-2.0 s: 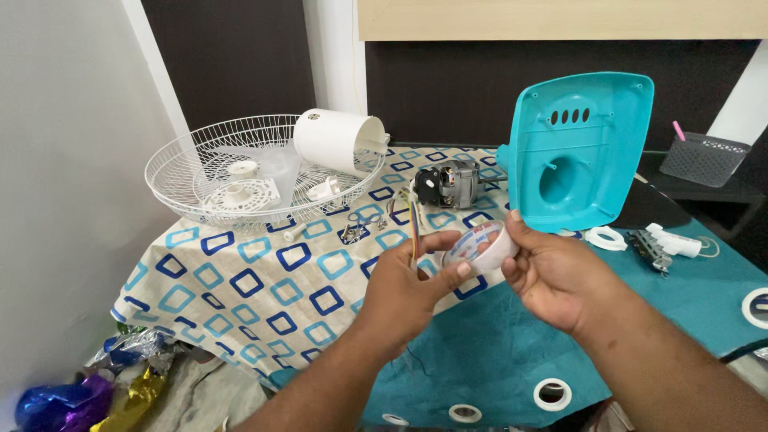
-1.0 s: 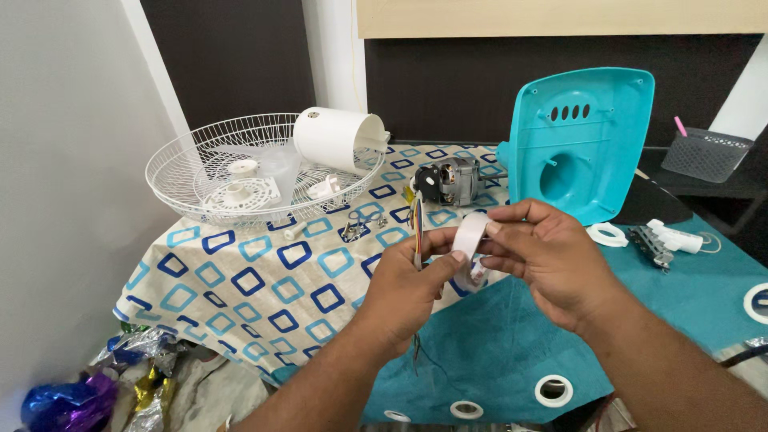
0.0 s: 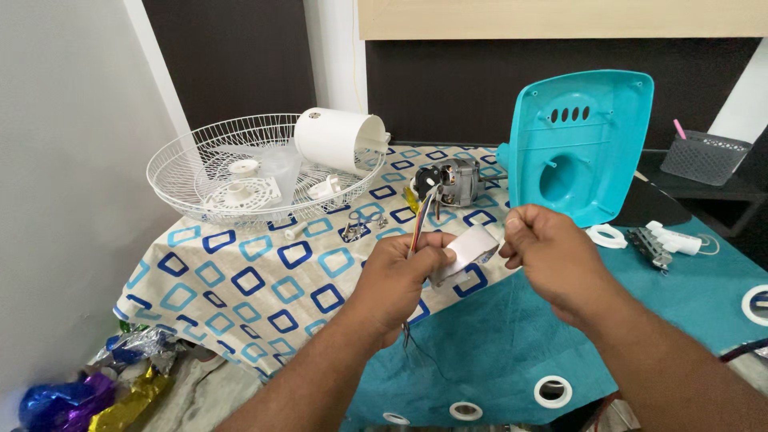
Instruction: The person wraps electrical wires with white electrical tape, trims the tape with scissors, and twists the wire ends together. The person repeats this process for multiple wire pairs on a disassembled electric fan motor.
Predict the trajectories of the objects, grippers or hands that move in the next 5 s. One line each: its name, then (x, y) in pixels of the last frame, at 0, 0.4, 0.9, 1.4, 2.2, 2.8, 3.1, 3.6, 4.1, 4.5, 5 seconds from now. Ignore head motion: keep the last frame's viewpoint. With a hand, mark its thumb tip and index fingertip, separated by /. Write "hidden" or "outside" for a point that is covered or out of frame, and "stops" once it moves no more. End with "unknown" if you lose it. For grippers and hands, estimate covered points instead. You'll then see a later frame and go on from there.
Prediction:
white tape roll: (466, 253) (466, 250) (473, 281) (459, 262) (462, 239) (466, 243) (470, 242) (467, 244) (469, 250) (471, 251) (477, 268)
bundle of colored motor wires: (415, 240) (402, 236) (431, 246) (413, 243) (413, 240) (423, 245) (419, 244) (423, 233) (430, 231) (438, 233) (440, 239)
left hand: (448, 258)/(461, 253) (433, 250)/(448, 241) (459, 252)/(465, 277) (451, 248)/(447, 265) (438, 226)/(447, 267) (451, 239)/(459, 254) (455, 245)/(456, 257) (458, 246)/(451, 233) (461, 255)/(446, 248) (467, 253)/(446, 254) (463, 248)/(450, 255)
right hand: (508, 220)/(499, 239) (533, 207)/(520, 223) (502, 217)/(498, 231) (565, 196)/(563, 212) (516, 237)/(507, 257) (489, 239)/(472, 253) (491, 239)/(467, 243) (494, 230)/(472, 245) (483, 243)/(465, 258) stops

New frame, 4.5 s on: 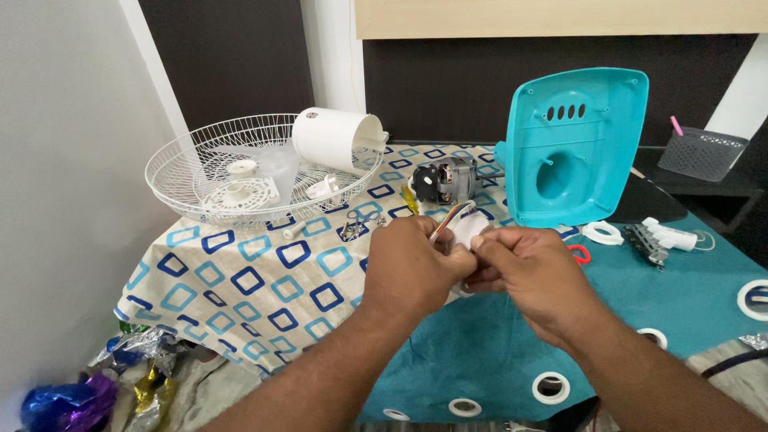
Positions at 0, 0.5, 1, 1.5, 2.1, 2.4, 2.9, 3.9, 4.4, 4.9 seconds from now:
white tape roll: (469, 250) (476, 266) (471, 260) (469, 261) (468, 263) (470, 252) (470, 260) (473, 256) (466, 251) (474, 255)
bundle of colored motor wires: (437, 232) (439, 237) (429, 235) (437, 233) (440, 233) (441, 241) (440, 239) (459, 235) (436, 232) (431, 243)
left hand: (465, 252)/(444, 252) (461, 247)/(448, 254) (465, 251)/(457, 253) (468, 260)/(448, 254) (455, 253)/(447, 248) (460, 254)/(457, 248) (464, 249)/(454, 247) (470, 249)/(452, 249) (457, 235)/(450, 237) (467, 243)/(464, 265)
right hand: (478, 240)/(463, 256) (480, 235)/(467, 255) (483, 236)/(467, 249) (479, 242)/(468, 254) (477, 241)/(470, 254) (478, 233)/(470, 248) (475, 239)/(468, 249) (477, 242)/(466, 255) (484, 235)/(465, 239) (480, 237)/(474, 234)

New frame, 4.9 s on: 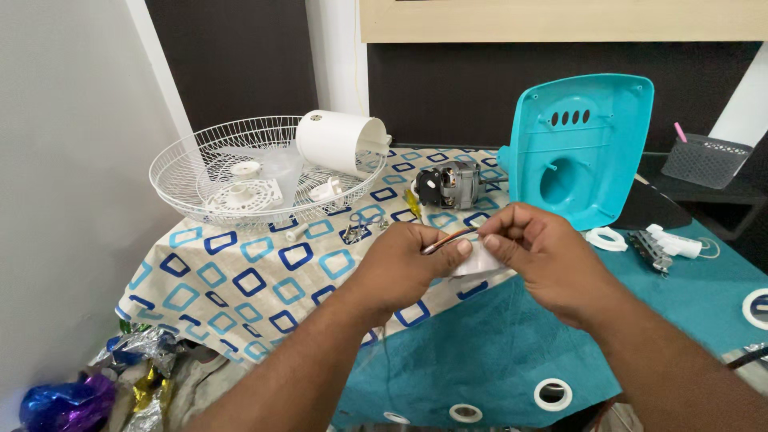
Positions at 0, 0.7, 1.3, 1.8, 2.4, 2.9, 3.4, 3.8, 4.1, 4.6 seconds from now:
white tape roll: (476, 258) (465, 249) (468, 263) (471, 255) (472, 260) (472, 254) (471, 259) (469, 260) (472, 258) (460, 279)
left hand: (469, 246)/(466, 268) (455, 228)/(467, 249) (463, 238)/(469, 260) (466, 261)/(468, 267) (460, 247)/(469, 262) (457, 258)/(466, 263) (462, 259)/(471, 263) (459, 253)/(469, 263) (461, 255)/(471, 261) (462, 252)/(464, 276)
right hand: (482, 240)/(476, 237) (471, 269)/(477, 240) (476, 278)/(484, 258) (477, 270)/(482, 242) (460, 281)/(474, 250) (465, 274)/(473, 237) (467, 277)/(476, 249) (469, 276)/(489, 268) (469, 276)/(473, 241) (472, 262)/(469, 253)

